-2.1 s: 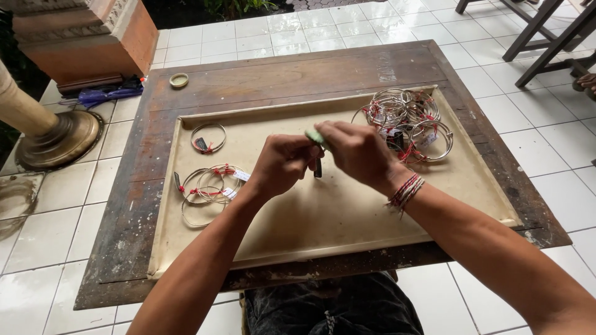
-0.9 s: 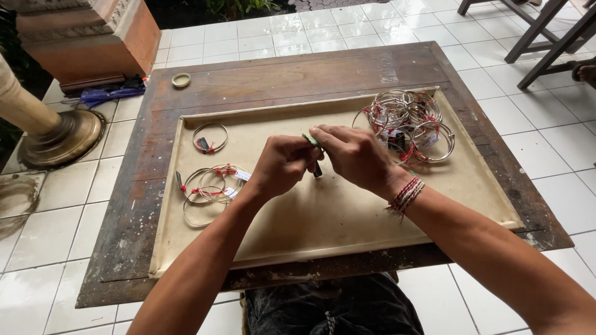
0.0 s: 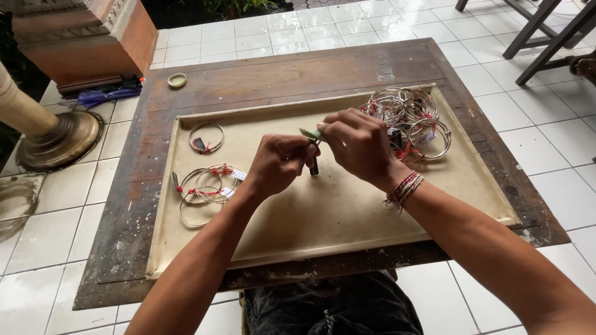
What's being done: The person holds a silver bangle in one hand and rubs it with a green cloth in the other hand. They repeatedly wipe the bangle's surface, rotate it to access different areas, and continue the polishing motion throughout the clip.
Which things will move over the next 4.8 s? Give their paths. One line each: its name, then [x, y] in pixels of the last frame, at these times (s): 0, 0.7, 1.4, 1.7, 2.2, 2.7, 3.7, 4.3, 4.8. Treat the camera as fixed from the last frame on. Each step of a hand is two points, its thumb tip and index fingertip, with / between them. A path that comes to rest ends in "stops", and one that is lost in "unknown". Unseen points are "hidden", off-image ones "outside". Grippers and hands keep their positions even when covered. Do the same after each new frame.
right hand: [322, 125]/[324, 134] [327, 125]/[328, 129] [323, 118]/[322, 121] [311, 130]/[309, 133] [312, 129]/[312, 133] [316, 130]/[314, 137] [327, 125]/[325, 127] stops

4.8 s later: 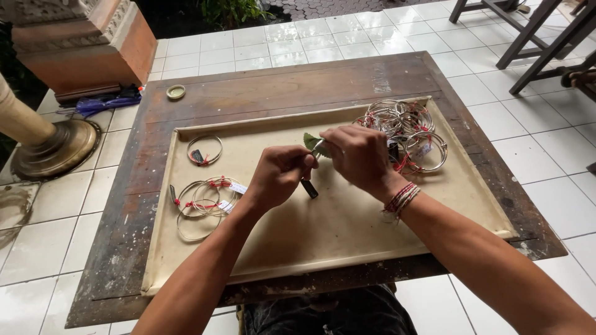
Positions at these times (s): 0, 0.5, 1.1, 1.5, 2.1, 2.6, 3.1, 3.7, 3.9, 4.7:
green polishing cloth: [315, 143] [312, 149] [316, 140] [311, 144] [316, 141] [314, 140] [313, 141] [305, 151] [314, 142] [327, 151]
left hand: [311, 156]/[315, 168] [311, 161]/[314, 173] [309, 155]/[314, 166] [312, 158]/[313, 172] [311, 158]/[318, 168] [311, 158]/[316, 168] [310, 158]/[313, 172] [310, 162]/[312, 174] [313, 160]/[319, 171] [295, 147]/[305, 151]
right hand: [322, 140]/[323, 142] [322, 145]/[322, 150] [323, 138]/[323, 137] [321, 142]/[318, 141] [325, 140]/[323, 137] [323, 141]/[322, 138] [323, 142]/[320, 141] [312, 150]/[308, 152] [325, 139]/[324, 137] [341, 132]/[331, 138]

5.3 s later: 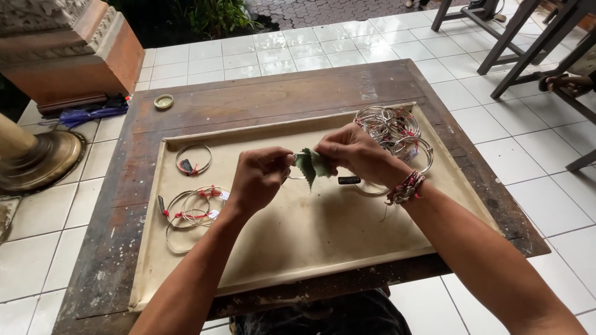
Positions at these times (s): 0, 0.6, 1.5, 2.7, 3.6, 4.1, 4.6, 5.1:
left hand: [287, 159]/[297, 165] [291, 163]/[303, 165] [293, 163]/[301, 171] [291, 163]/[301, 166] [296, 165]/[304, 170] [300, 166]/[306, 169] [296, 162]/[305, 167] [296, 162]/[305, 161]
right hand: [314, 145]/[313, 163] [312, 163]/[313, 173] [312, 164]/[308, 172] [309, 161]/[309, 168] [311, 163]/[308, 169] [312, 164]/[308, 169] [318, 158]/[320, 169] [312, 161]/[308, 156]

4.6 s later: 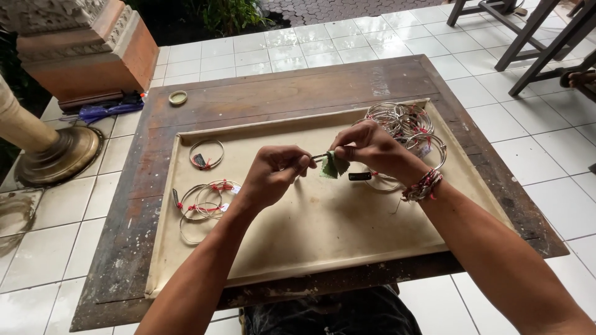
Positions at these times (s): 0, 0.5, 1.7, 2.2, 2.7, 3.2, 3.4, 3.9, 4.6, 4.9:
green polishing cloth: [333, 165] [327, 158] [321, 150] [316, 146] [310, 142] [324, 151] [328, 157] [330, 175] [326, 170] [327, 169]
left hand: [307, 158]/[316, 163] [307, 158]/[316, 157] [312, 162]/[318, 164] [310, 160]/[316, 161] [307, 159]/[312, 164] [296, 146]/[304, 148] [302, 154]/[309, 157] [314, 167]/[323, 168] [305, 163]/[315, 169] [309, 164]/[317, 167]
right hand: [329, 154]/[331, 165] [324, 157]/[320, 152] [324, 145]/[322, 141] [325, 141]/[320, 136] [323, 139]/[324, 144] [333, 143]/[326, 151] [335, 147]/[331, 152] [322, 168]/[319, 170] [322, 163]/[320, 168] [317, 165]/[313, 168]

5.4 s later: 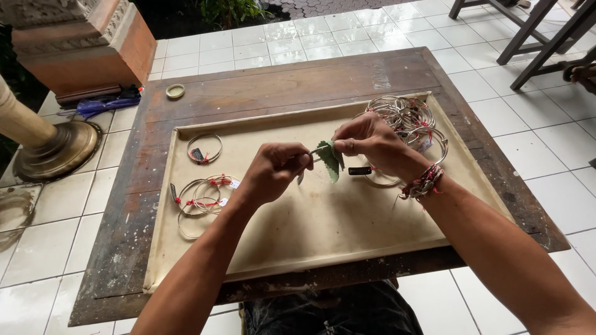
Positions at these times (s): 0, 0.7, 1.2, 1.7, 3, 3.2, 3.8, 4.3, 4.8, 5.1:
left hand: [307, 156]/[315, 166] [308, 160]/[315, 170] [306, 161]/[315, 170] [309, 155]/[316, 166] [304, 147]/[315, 147] [306, 156]/[311, 167] [303, 156]/[311, 165] [303, 158]/[312, 164] [305, 150]/[317, 146] [302, 150]/[312, 156]
right hand: [331, 143]/[326, 148] [331, 151]/[329, 158] [327, 155]/[325, 162] [339, 140]/[333, 149] [330, 140]/[326, 146] [329, 148]/[325, 152] [325, 155]/[327, 162] [325, 156]/[321, 161] [332, 141]/[331, 148] [334, 138]/[330, 144]

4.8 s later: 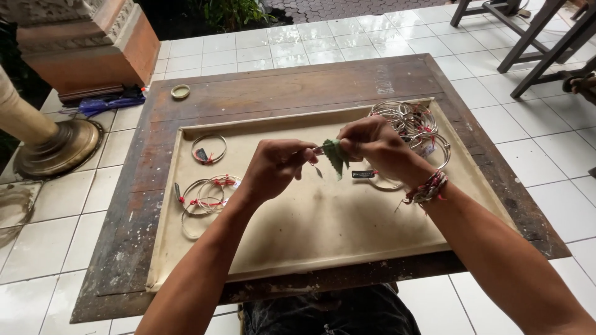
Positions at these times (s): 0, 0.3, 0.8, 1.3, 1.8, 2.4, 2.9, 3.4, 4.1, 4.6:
left hand: [309, 152]/[321, 148] [307, 153]/[316, 158] [305, 154]/[312, 164] [308, 149]/[320, 147] [314, 155]/[319, 167] [306, 153]/[317, 157] [307, 162]/[315, 169] [309, 152]/[318, 155] [312, 156]/[320, 162] [308, 156]/[309, 168]
right hand: [337, 144]/[335, 151] [338, 141]/[334, 147] [329, 153]/[324, 156] [340, 142]/[335, 148] [320, 161]/[318, 166] [333, 142]/[333, 152] [326, 159]/[324, 163] [334, 143]/[331, 152] [324, 156]/[321, 160] [334, 146]/[331, 151]

